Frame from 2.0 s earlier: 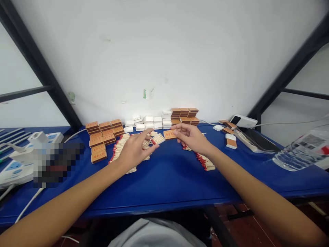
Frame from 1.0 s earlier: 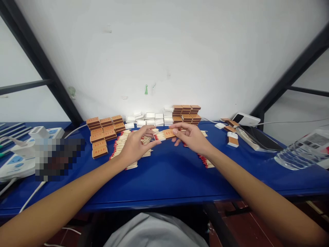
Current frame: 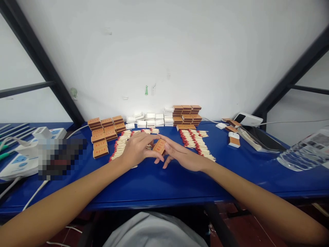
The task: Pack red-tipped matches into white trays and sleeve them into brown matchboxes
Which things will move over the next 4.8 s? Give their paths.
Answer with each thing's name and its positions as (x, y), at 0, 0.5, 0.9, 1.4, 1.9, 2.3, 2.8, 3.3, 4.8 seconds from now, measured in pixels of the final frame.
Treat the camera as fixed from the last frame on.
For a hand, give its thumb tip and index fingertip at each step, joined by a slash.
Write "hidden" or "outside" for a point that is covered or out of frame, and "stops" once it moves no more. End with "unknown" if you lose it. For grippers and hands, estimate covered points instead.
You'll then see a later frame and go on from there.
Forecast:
brown matchbox sleeve: (159, 147) (133, 125) (112, 127) (97, 130) stops
left hand: (164, 159)/(159, 140) (132, 130)/(131, 125) (114, 130)/(111, 125) (101, 133)/(92, 130) (96, 137)/(93, 130) (94, 135)/(94, 130) (106, 117)/(103, 115) (136, 125)/(137, 125) (164, 161)/(168, 148)
right hand: (163, 144)/(153, 135) (173, 133)/(170, 121) (173, 133)/(170, 125) (174, 134)/(169, 132) (172, 136)/(171, 141) (171, 136)/(172, 142) (172, 136)/(173, 141) (177, 132)/(178, 136) (190, 152)/(194, 153)

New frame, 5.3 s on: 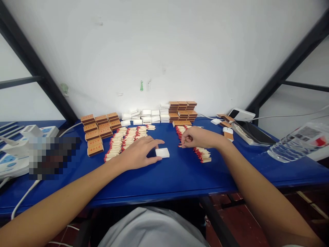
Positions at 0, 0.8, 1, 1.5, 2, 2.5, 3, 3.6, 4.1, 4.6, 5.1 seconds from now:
small bunch of red-tipped matches: (181, 145) (181, 147) (181, 148) (164, 151) hidden hidden hidden hidden hidden hidden hidden
small bunch of red-tipped matches: hidden hidden hidden hidden (182, 145) (182, 147) (182, 145) (173, 146) hidden hidden hidden
right hand: (181, 147)/(186, 149) (182, 150)/(186, 150) (182, 150)/(188, 151) (164, 153)/(166, 153) (186, 144)/(189, 146) (183, 149)/(188, 149) (183, 146)/(184, 146) (173, 148)/(174, 148) (169, 146)/(170, 147) (188, 145)/(188, 146) (188, 144)/(189, 145)

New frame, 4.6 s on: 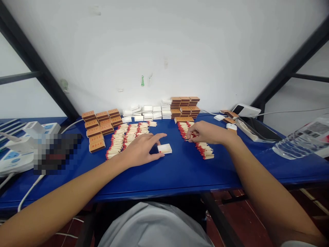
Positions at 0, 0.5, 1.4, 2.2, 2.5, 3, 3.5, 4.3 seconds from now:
small bunch of red-tipped matches: (188, 140) (187, 140) (165, 148) hidden hidden hidden hidden hidden
right hand: (190, 141)/(190, 143) (190, 140)/(190, 142) (168, 148)/(167, 150) (191, 139)/(191, 140) (191, 140)/(191, 141) (191, 142)/(191, 143) (187, 142)/(191, 143) (183, 141)/(188, 143)

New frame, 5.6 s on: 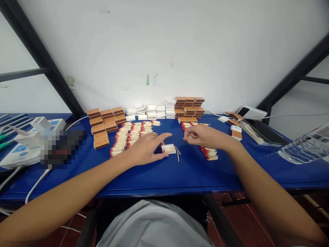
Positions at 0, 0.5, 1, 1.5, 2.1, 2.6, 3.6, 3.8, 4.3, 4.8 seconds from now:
small bunch of red-tipped matches: (178, 153) (178, 152) (179, 155) (177, 151) (177, 150) (167, 150) hidden hidden hidden hidden
right hand: (184, 141)/(189, 143) (180, 150)/(187, 152) (179, 152)/(187, 155) (178, 151)/(182, 152) (180, 149)/(182, 151) (170, 150)/(171, 151) (193, 138)/(193, 140) (193, 138)/(192, 142) (192, 138)/(194, 139) (193, 139)/(194, 142)

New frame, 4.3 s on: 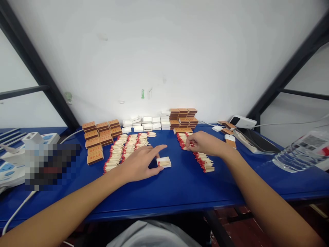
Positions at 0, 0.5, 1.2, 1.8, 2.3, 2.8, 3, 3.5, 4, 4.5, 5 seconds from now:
small bunch of red-tipped matches: (186, 149) (186, 150) (185, 151) (164, 161) hidden hidden hidden hidden hidden hidden hidden
small bunch of red-tipped matches: hidden hidden hidden hidden hidden hidden hidden (186, 150) (173, 151) hidden hidden
left hand: (160, 168)/(166, 148) (160, 168)/(166, 148) (160, 167)/(167, 148) (161, 167)/(167, 145) (160, 167)/(166, 149) (160, 167)/(165, 152) (162, 166)/(162, 164) (161, 166)/(161, 164) (160, 166)/(166, 146) (161, 166)/(166, 145) (164, 167)/(162, 165)
right hand: (188, 149)/(190, 151) (189, 151)/(191, 154) (191, 155)/(190, 155) (167, 162)/(167, 163) (172, 160)/(172, 161) (167, 160)/(169, 160) (184, 141)/(187, 146) (189, 150)/(189, 153) (179, 154)/(178, 154) (175, 151)/(175, 152) (171, 155)/(173, 157)

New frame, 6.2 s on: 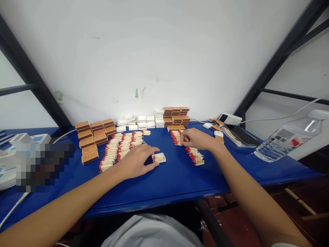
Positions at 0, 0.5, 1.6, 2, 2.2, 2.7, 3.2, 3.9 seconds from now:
small bunch of red-tipped matches: (180, 143) (181, 146) (161, 155) (161, 157) hidden hidden hidden hidden
left hand: (158, 162)/(159, 151) (157, 162)/(160, 150) (158, 164)/(162, 144) stops
right hand: (184, 144)/(185, 145) (184, 147)/(184, 148) (164, 154)/(165, 156) (162, 157)/(163, 158) (163, 158)/(162, 161) (183, 147)/(185, 147) (180, 147)/(182, 148) (177, 149)/(182, 148)

